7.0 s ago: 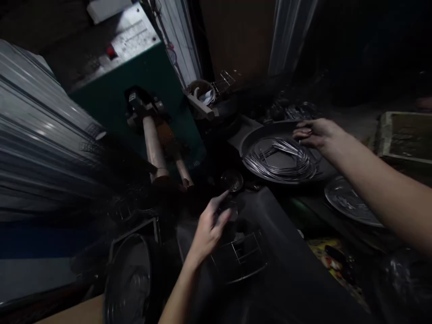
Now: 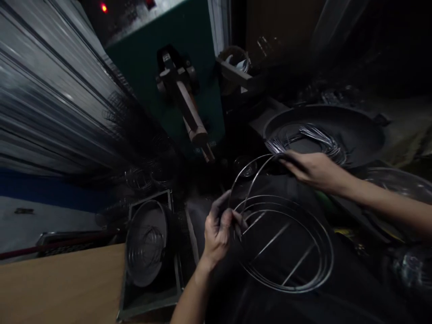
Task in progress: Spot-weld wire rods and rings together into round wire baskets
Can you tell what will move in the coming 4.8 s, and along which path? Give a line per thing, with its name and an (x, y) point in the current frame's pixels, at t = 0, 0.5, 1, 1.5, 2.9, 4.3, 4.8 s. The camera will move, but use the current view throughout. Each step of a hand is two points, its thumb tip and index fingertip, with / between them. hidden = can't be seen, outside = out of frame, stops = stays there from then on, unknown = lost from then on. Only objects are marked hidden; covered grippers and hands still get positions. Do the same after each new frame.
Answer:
round wire basket: (283, 241) (260, 229) (263, 230) (260, 229) (220, 176) stops
left hand: (228, 207)/(226, 189) (237, 185)/(239, 181) (247, 190)/(247, 190) (244, 222)/(247, 210) (217, 180)/(200, 169) (209, 177)/(187, 165) (205, 176)/(184, 165)
right hand: (280, 166)/(277, 163) (224, 166)/(216, 163) (234, 166)/(226, 156) (243, 217)/(251, 219) (208, 152)/(214, 149) (206, 149)/(212, 147) unknown

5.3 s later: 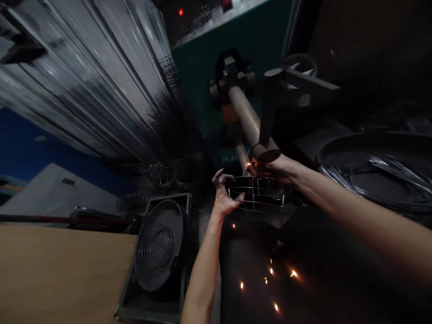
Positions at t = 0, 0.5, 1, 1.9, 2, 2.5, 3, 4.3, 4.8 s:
round wire basket: (257, 193) (286, 210) (343, 267) outside outside (317, 307) (312, 298) (296, 249) (276, 225)
left hand: (246, 193)/(225, 173) (262, 218)/(253, 190) (296, 217)/(294, 227) (259, 208)/(265, 198) (253, 200)/(259, 193) (247, 184)/(252, 177) (247, 184)/(247, 182) (243, 232)/(251, 239) unknown

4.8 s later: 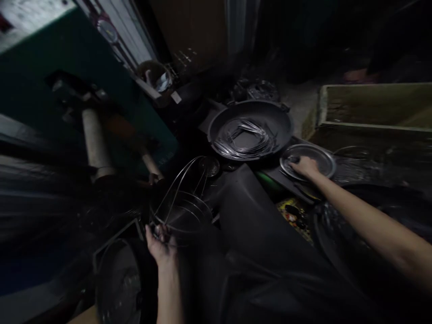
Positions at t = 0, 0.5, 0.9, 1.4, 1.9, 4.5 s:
round wire basket: (179, 219) (164, 210) (157, 216) (151, 218) (149, 223) (156, 220)
right hand: (292, 163)/(298, 166) (237, 165)/(236, 167) (157, 198)/(169, 196) (162, 197)/(164, 196) (159, 194)/(158, 194) (217, 178)/(216, 180)

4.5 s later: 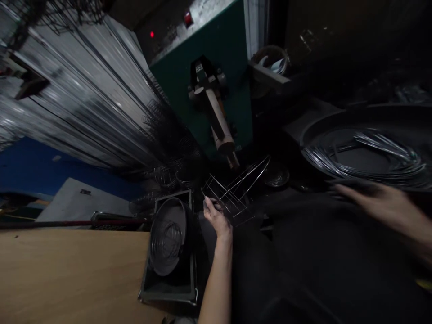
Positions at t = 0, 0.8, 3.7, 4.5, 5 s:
round wire basket: (229, 194) (216, 193) hidden hidden hidden
round wire basket: hidden hidden hidden (155, 226) (278, 217)
left hand: (206, 196)/(214, 203) (196, 195)/(205, 202) (165, 261)/(160, 252) (119, 243)/(132, 245) (280, 199)/(273, 206)
right hand: (319, 184)/(319, 186) (239, 176)/(244, 176) unknown

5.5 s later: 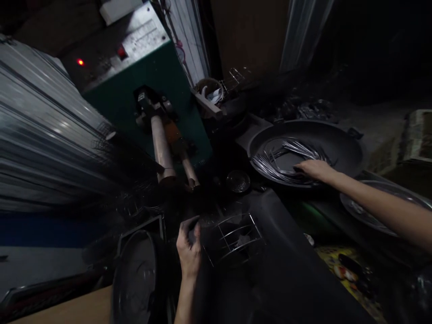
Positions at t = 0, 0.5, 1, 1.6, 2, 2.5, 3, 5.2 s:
round wire basket: (233, 238) (233, 238) (233, 238) (223, 234) (211, 217) (203, 212) (201, 213) (197, 226)
curved wire rod: hidden (276, 162) (215, 205) (206, 198) (200, 194) (201, 193) (201, 193) hidden
left hand: (199, 224)/(200, 218) (279, 195)/(281, 188) (210, 202)/(211, 194) (210, 238)/(189, 218) (203, 223)/(181, 204) (197, 216)/(174, 197) (193, 213)/(169, 193) (257, 207)/(266, 211)

